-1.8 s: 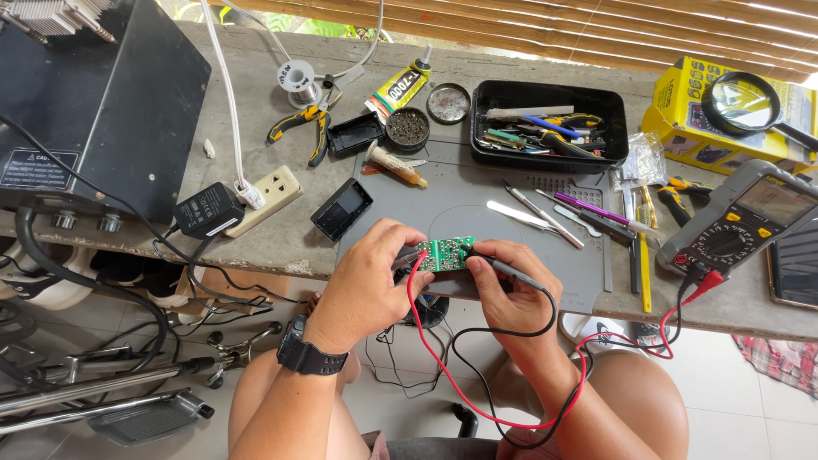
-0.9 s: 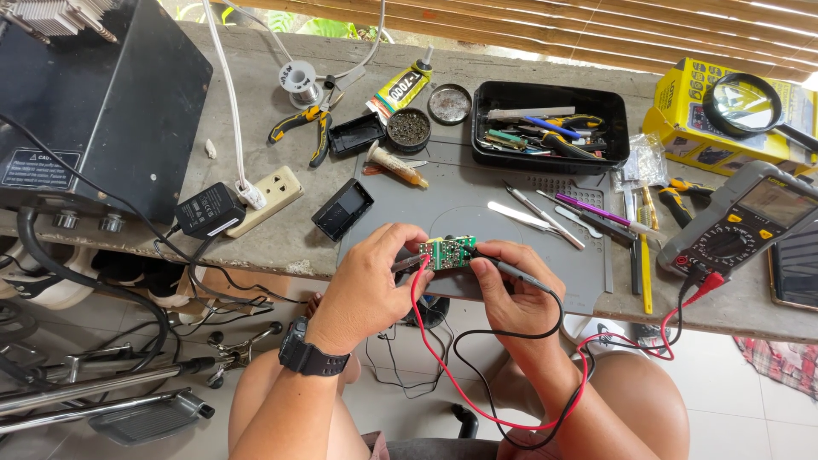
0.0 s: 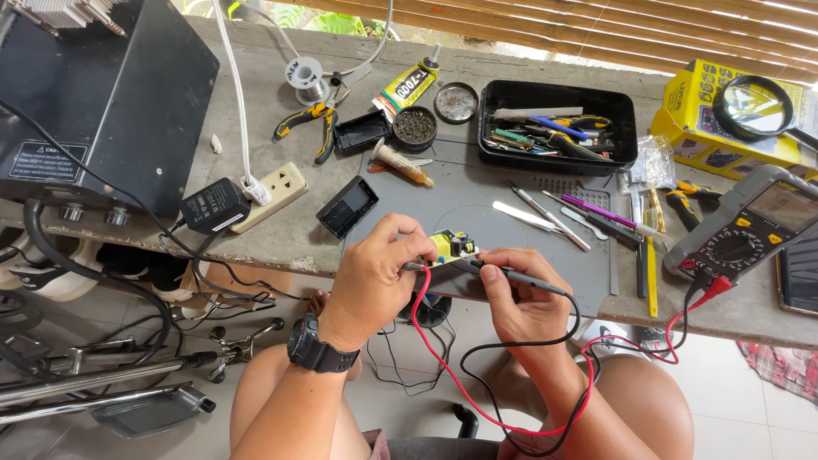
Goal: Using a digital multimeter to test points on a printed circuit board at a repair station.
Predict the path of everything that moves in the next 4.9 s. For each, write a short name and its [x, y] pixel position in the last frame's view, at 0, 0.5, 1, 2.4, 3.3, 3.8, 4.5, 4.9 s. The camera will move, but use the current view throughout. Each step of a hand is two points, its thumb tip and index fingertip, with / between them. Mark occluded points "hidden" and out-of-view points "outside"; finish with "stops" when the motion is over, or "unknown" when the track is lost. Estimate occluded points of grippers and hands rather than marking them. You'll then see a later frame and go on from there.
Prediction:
left hand: [422, 255]/[433, 261] [423, 256]/[429, 268] [417, 254]/[430, 243] [430, 260]/[432, 227] [436, 263]/[435, 231] stops

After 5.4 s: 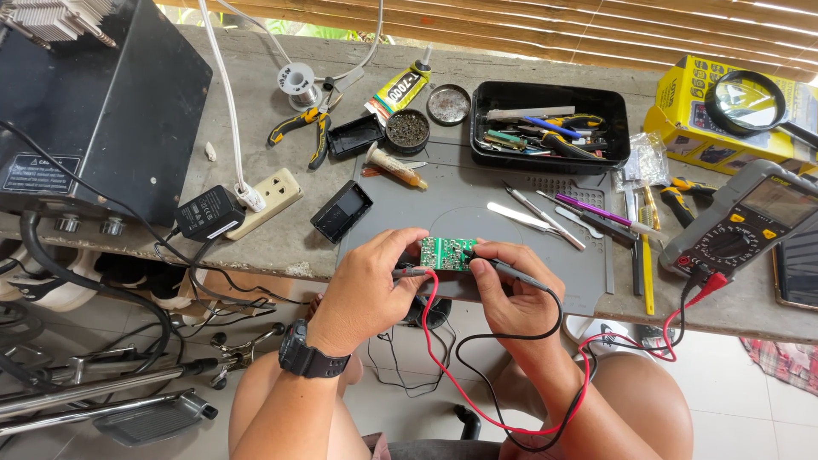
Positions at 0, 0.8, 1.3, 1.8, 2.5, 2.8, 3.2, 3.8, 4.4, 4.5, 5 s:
multimeter probe with red lead: [409, 272] [409, 273] [408, 272] [408, 271] [407, 274] [408, 274] [409, 270] [395, 264] [403, 247] stops
multimeter probe with black lead: [505, 268] [506, 269] [507, 269] [508, 269] [516, 269] [519, 267] [518, 265] [526, 247] [514, 240] stops
left hand: [433, 267]/[427, 235] [433, 269]/[426, 236] [433, 271]/[426, 237] [433, 271]/[426, 238] [431, 275]/[426, 239] [431, 274]/[427, 239] [431, 270]/[428, 235] [366, 237]/[425, 215] [430, 252]/[422, 244] stops
right hand: [477, 260]/[478, 252] [477, 261]/[479, 254] [478, 261]/[479, 255] [479, 261]/[479, 254] [481, 257]/[481, 253] [484, 259]/[484, 255] [486, 257]/[486, 255] [501, 241]/[499, 239] [484, 238]/[487, 240] stops

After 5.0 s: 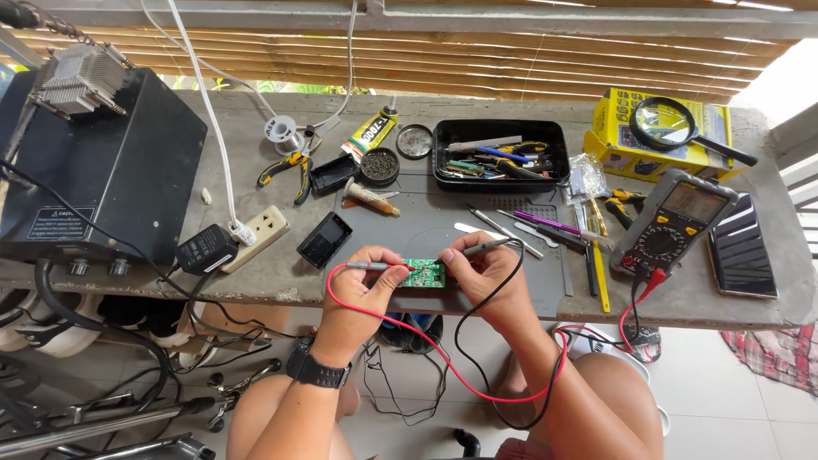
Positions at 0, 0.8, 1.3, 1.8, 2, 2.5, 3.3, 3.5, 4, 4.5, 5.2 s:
multimeter probe with black lead: [474, 249] [471, 251] [467, 253] [467, 254] [467, 253] [468, 253] [468, 257] [472, 264] [468, 268] stops
right hand: [447, 250]/[450, 254] [445, 253]/[448, 253] [443, 255]/[448, 263] [443, 255]/[448, 265] [443, 255]/[448, 265] [443, 256]/[448, 265] [446, 258]/[451, 257] [446, 261]/[449, 262] [441, 268]/[445, 268] stops

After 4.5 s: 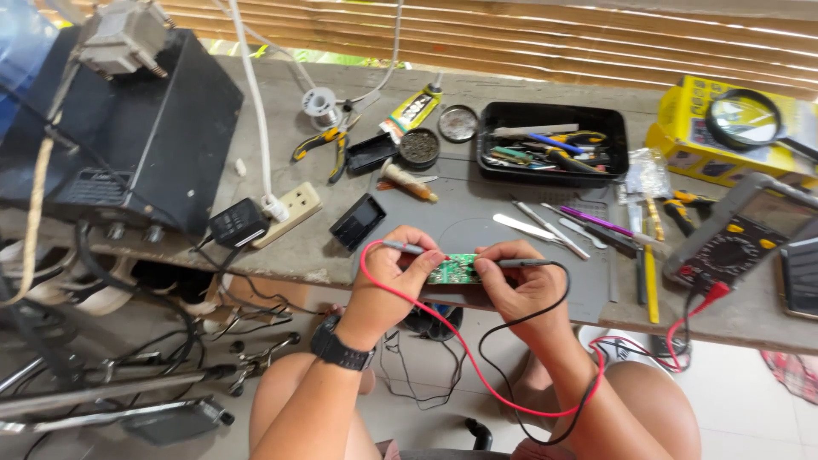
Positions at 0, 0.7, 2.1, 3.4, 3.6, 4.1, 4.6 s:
multimeter probe with red lead: [417, 250] [411, 249] [385, 259] stops
multimeter probe with black lead: [509, 263] [506, 258] [491, 262] stops
left hand: [441, 252]/[435, 251] [438, 252]/[432, 256] [411, 256]/[407, 258] [413, 251]/[411, 252] [406, 249]/[404, 254] stops
right hand: [482, 261]/[483, 260] [480, 260]/[482, 262] [460, 259]/[466, 260] [466, 259]/[477, 252] [462, 262]/[471, 262] stops

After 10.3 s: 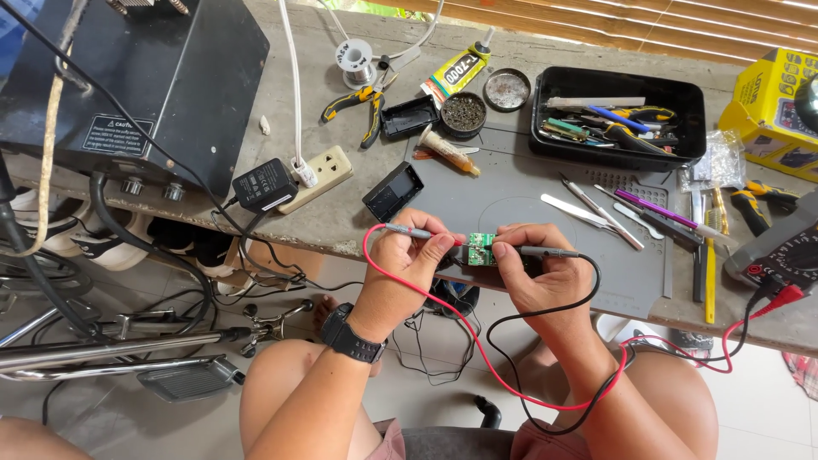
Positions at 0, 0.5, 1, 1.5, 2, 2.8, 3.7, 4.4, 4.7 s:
multimeter probe with red lead: [424, 235] [426, 236] [426, 236] [425, 234] [425, 240] [455, 278] [566, 264] [487, 283] hidden
multimeter probe with black lead: [534, 250] [535, 250] [536, 249] [542, 246] [548, 247] [446, 247] [436, 248] [449, 262] [499, 336]
left hand: [451, 231]/[447, 235] [450, 232]/[446, 235] [451, 231]/[447, 236] [449, 231]/[445, 235] [455, 242]/[450, 228] [473, 294]/[482, 279] [442, 256]/[471, 255] [475, 275]/[457, 240] [536, 352]/[544, 351]
right hand: [498, 242]/[506, 244] [499, 244]/[507, 245] [499, 242]/[507, 244] [509, 239]/[515, 237] [510, 262]/[500, 218] [479, 280]/[474, 281] [566, 274]/[567, 256] [505, 279]/[493, 279] [582, 250]/[566, 252]

